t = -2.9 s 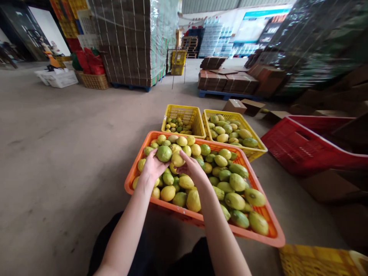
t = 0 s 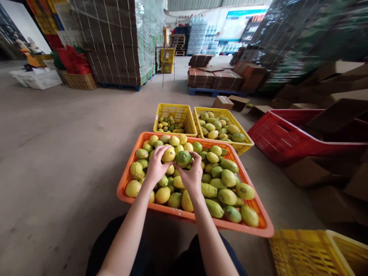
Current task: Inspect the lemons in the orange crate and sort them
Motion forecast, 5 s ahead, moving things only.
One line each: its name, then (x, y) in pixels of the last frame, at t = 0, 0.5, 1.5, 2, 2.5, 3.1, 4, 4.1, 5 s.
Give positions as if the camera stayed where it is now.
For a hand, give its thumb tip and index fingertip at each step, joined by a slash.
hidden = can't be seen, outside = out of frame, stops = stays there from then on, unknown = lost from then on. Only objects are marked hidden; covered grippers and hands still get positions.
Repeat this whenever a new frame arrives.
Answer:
round green lemon: (183, 159) (185, 157) (181, 161) (183, 164) (187, 163) (191, 163) (189, 162) (190, 160) (186, 157)
smooth yellow lemon: (168, 155) (168, 152) (162, 156) (161, 157) (161, 157) (157, 156) (164, 156) (163, 155) (163, 152)
left hand: (174, 161)/(169, 148) (174, 157)/(166, 146) (157, 151)/(165, 148) (157, 147)/(167, 148) (159, 149)/(162, 147) (155, 154)/(162, 150) (159, 150)/(165, 147) (157, 148)/(164, 146) (160, 144)/(159, 145)
right hand: (175, 161)/(187, 153) (176, 159)/(190, 152) (184, 159)/(182, 154) (185, 154)/(184, 155) (194, 153)/(190, 154) (198, 155)/(196, 158) (197, 152)/(191, 154) (196, 151)/(191, 153) (188, 149)/(192, 153)

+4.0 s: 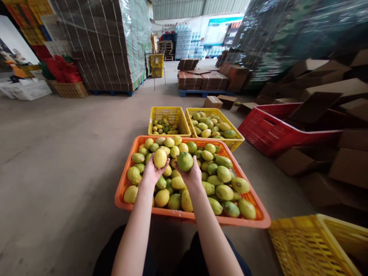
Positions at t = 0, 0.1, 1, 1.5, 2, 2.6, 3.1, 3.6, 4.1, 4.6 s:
round green lemon: (185, 162) (185, 160) (182, 157) (186, 156) (208, 157) (193, 168) hidden hidden hidden hidden
smooth yellow lemon: (160, 159) (159, 158) (159, 155) (166, 156) (176, 152) hidden hidden hidden hidden hidden
left hand: (154, 153)/(161, 149) (153, 151)/(159, 149) (155, 147)/(154, 148) (171, 154)/(167, 155) (176, 140)/(177, 146) (151, 175)/(152, 178) unknown
right hand: (192, 151)/(187, 154) (191, 150)/(186, 153) (183, 150)/(187, 153) (180, 155)/(188, 151) (205, 151)/(208, 151) (187, 164)/(191, 160) unknown

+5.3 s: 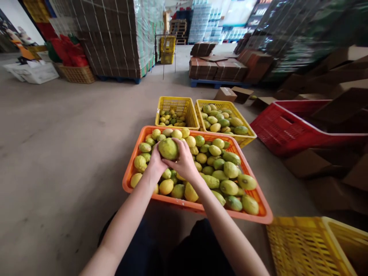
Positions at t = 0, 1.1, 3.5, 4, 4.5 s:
large bumpy green lemon: (168, 149) (162, 154) (168, 158) stops
left hand: (160, 137)/(169, 140) (153, 139)/(158, 141) (164, 144)/(164, 147) (167, 145)/(166, 147) (164, 148)/(168, 148)
right hand: (161, 160)/(170, 140) (198, 147)/(188, 149) (184, 154)/(185, 152) (190, 147)/(188, 148) (192, 149)/(189, 152)

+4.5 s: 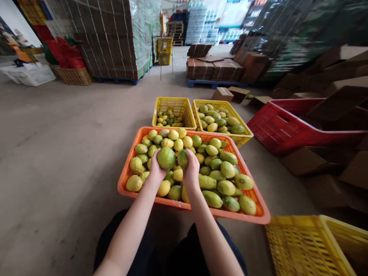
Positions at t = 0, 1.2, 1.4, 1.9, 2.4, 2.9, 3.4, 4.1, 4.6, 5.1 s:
large bumpy green lemon: (166, 158) (161, 153) (161, 152) (160, 153) (169, 162) (171, 161) (188, 161) (186, 154) stops
small blemished green lemon: (183, 159) (182, 157) (182, 157) (185, 156) (180, 152) (161, 147) (164, 146) (165, 146) stops
left hand: (160, 148)/(164, 149) (153, 150)/(157, 147) (157, 150)/(162, 146) (153, 144)/(160, 142) (166, 150)/(168, 144) (163, 141)/(166, 144) (174, 149)/(162, 139) (173, 149)/(163, 138) (174, 149)/(164, 138) (158, 138)/(168, 150)
right hand: (187, 150)/(185, 152) (186, 150)/(179, 152) (186, 149)/(178, 152) (188, 148)/(183, 151) (170, 155)/(181, 143) (162, 160)/(169, 152) (195, 152)/(190, 152) (192, 146)/(188, 147) (176, 155)/(188, 143) (194, 145)/(189, 145)

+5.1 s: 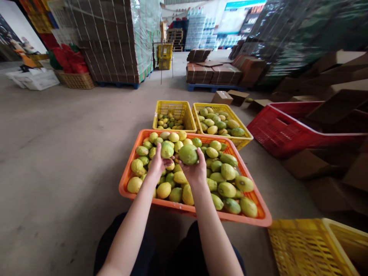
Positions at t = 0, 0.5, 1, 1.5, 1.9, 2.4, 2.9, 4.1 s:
large bumpy green lemon: (188, 154) (184, 160) (191, 153) (190, 150) (193, 151) (215, 159) (224, 162) hidden
small blemished green lemon: (167, 150) (165, 154) (168, 149) (168, 145) (166, 147) (176, 203) (170, 118) hidden
left hand: (159, 140)/(169, 152) (159, 142)/(172, 157) (179, 153)/(165, 143) (163, 142)/(166, 145) (161, 144)/(167, 141) (188, 189)/(186, 193) (168, 125)/(168, 132) (121, 180)/(119, 183)
right hand: (194, 147)/(189, 147) (190, 154)/(178, 154) (181, 156)/(202, 147) (196, 150)/(195, 143) (200, 150)/(191, 145) (225, 155)/(216, 148) (233, 156)/(223, 150) (236, 116)/(230, 124)

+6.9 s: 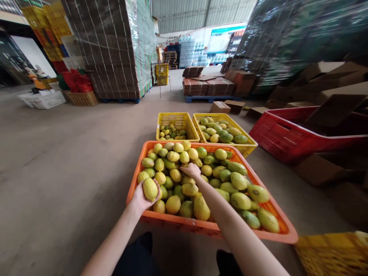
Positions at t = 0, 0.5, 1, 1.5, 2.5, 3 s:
small pale yellow lemon: (150, 189) (168, 166) (167, 171) (174, 174) (173, 178) (191, 170)
large bumpy yellow lemon: (185, 168) (207, 151) (201, 173) (191, 177) (177, 162) (172, 170)
left hand: (148, 180)/(152, 177) (162, 159)/(165, 156) (164, 161)/(167, 159) (169, 164)/(172, 163) (164, 159)/(172, 158) (165, 155)/(171, 161)
right hand: (178, 159)/(188, 161) (206, 147)/(202, 150) (212, 158)/(197, 164) (200, 163)/(191, 169) (166, 184)/(170, 170) (200, 160)/(190, 163)

